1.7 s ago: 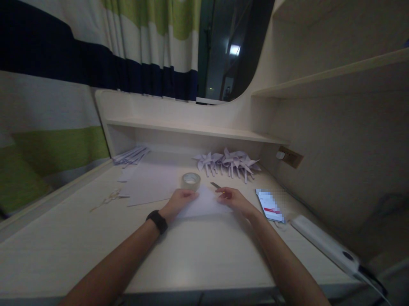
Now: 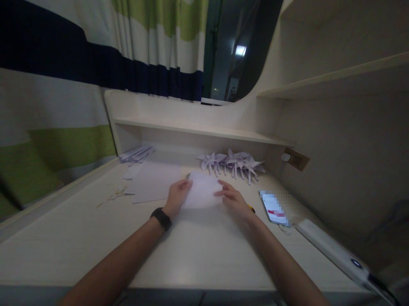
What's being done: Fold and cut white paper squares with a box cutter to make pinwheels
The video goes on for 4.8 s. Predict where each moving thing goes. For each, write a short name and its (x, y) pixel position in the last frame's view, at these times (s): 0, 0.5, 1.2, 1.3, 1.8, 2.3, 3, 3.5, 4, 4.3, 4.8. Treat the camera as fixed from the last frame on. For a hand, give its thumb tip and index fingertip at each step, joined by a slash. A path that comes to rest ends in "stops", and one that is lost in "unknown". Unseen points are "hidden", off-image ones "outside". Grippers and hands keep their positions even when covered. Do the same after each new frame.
white paper square: (203, 190) (204, 188) (205, 194) (205, 195) (207, 195) (204, 204) (213, 202) (215, 200) stops
left hand: (194, 182)/(195, 184) (195, 180)/(193, 177) (192, 194)/(192, 194) (192, 194)/(190, 195) (188, 190)/(192, 192) (186, 193)/(190, 191) (203, 183)/(204, 184) (205, 194)/(205, 196) (204, 196)/(203, 190) stops
right hand: (219, 197)/(216, 196) (216, 199)/(217, 187) (222, 196)/(220, 199) (222, 197)/(220, 199) (227, 196)/(222, 192) (233, 205)/(229, 204) (213, 199)/(210, 191) (212, 195)/(217, 188) (212, 195)/(219, 186) stops

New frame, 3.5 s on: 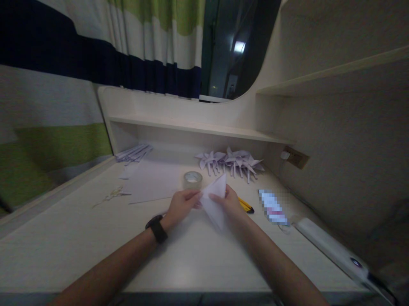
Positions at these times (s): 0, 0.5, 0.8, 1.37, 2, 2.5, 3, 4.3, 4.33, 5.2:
white paper square: (214, 200) (214, 200) (216, 198) (216, 198) (216, 202) (217, 205) (217, 207) (202, 213) stops
left hand: (203, 194)/(204, 195) (203, 196)/(202, 190) (204, 197)/(203, 192) (203, 198)/(203, 192) (203, 196)/(204, 193) (202, 197)/(203, 193) (206, 191)/(207, 194) (208, 187)/(211, 183) stops
right hand: (210, 195)/(216, 187) (210, 195)/(218, 186) (211, 193)/(219, 186) (211, 193)/(219, 186) (218, 188)/(220, 185) (230, 179)/(231, 184) (229, 180)/(230, 185) (217, 179)/(216, 180) stops

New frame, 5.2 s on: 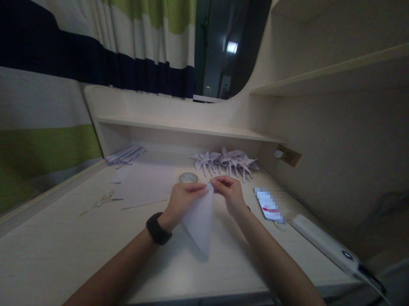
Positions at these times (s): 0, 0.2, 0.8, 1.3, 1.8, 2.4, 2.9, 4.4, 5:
white paper square: (200, 218) (200, 218) (200, 218) (200, 217) (201, 218) (196, 213) (195, 211) (183, 196) (183, 197)
left hand: (207, 190)/(206, 186) (207, 189)/(207, 184) (207, 188)/(208, 185) (207, 187)/(208, 185) (207, 188)/(208, 186) (201, 185)/(203, 183) (198, 183)/(199, 180) (183, 173)/(182, 172) (182, 172)/(180, 170)
right hand: (212, 182)/(212, 182) (212, 180)/(212, 181) (212, 178)/(212, 182) (209, 183)/(208, 188) (211, 180)/(209, 186) (203, 190)/(202, 198) (200, 195)/(200, 205) (191, 212)/(199, 218) (190, 217)/(197, 224)

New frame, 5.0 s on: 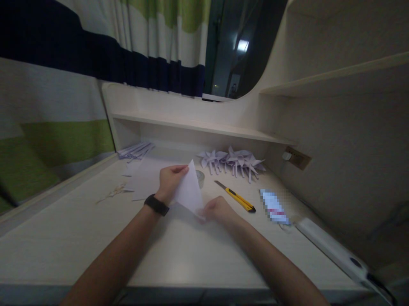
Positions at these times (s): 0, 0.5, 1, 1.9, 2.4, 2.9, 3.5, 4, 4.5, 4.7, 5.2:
white paper square: (190, 192) (190, 189) (193, 183) (192, 184) (191, 183) (192, 182) (200, 201) (193, 199) (183, 181) (195, 191) (197, 217)
left hand: (191, 168)/(188, 167) (190, 166)/(186, 165) (194, 177)/(194, 179) (194, 181)/(191, 183) (193, 180)/(190, 183) (194, 180)/(190, 183) (208, 190)/(203, 190) (200, 185)/(195, 186) (188, 170)/(184, 171) (200, 179)/(196, 180) (197, 183)/(193, 173)
right hand: (197, 212)/(203, 219) (198, 211)/(205, 216) (203, 207)/(208, 212) (205, 209)/(210, 212) (207, 203)/(211, 209) (207, 205)/(215, 209) (208, 198)/(210, 202) (202, 203)/(209, 210) (214, 209)/(220, 212) (225, 188)/(221, 190) (211, 209)/(210, 211)

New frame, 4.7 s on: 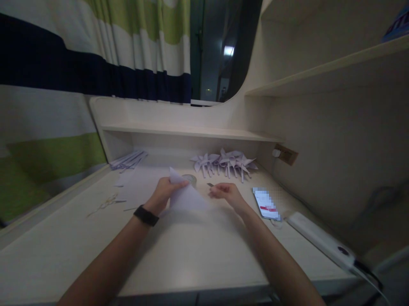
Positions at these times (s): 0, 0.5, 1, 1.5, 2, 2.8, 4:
white paper square: (185, 196) (186, 221) (184, 237) (182, 237) (194, 228) (206, 223) (222, 205)
left hand: (188, 183)/(185, 185) (183, 188)/(181, 178) (194, 220)/(190, 224) (188, 223)/(187, 224) (200, 213)/(192, 221) (199, 214)/(194, 221) (200, 219)/(198, 223)
right hand: (213, 190)/(210, 192) (199, 212)/(200, 214) (198, 219)/(197, 220) (214, 222)/(213, 228) (204, 207)/(205, 208) (203, 203)/(206, 203) (220, 189)/(224, 189)

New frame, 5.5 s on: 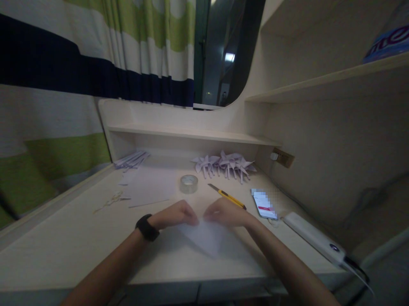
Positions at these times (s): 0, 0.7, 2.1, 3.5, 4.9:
white paper square: (204, 235) (185, 244) (206, 219) (216, 222) (205, 215)
yellow box cutter: (229, 197) (229, 197) (229, 197) (223, 197) (229, 206)
left hand: (199, 223)/(189, 229) (178, 227)/(173, 234) (151, 211)/(156, 205) (212, 227)/(213, 204) (201, 204)/(199, 201)
right hand: (209, 219)/(206, 221) (233, 227)/(235, 232) (240, 230)/(230, 224) (227, 199)/(225, 196) (238, 212)/(227, 205)

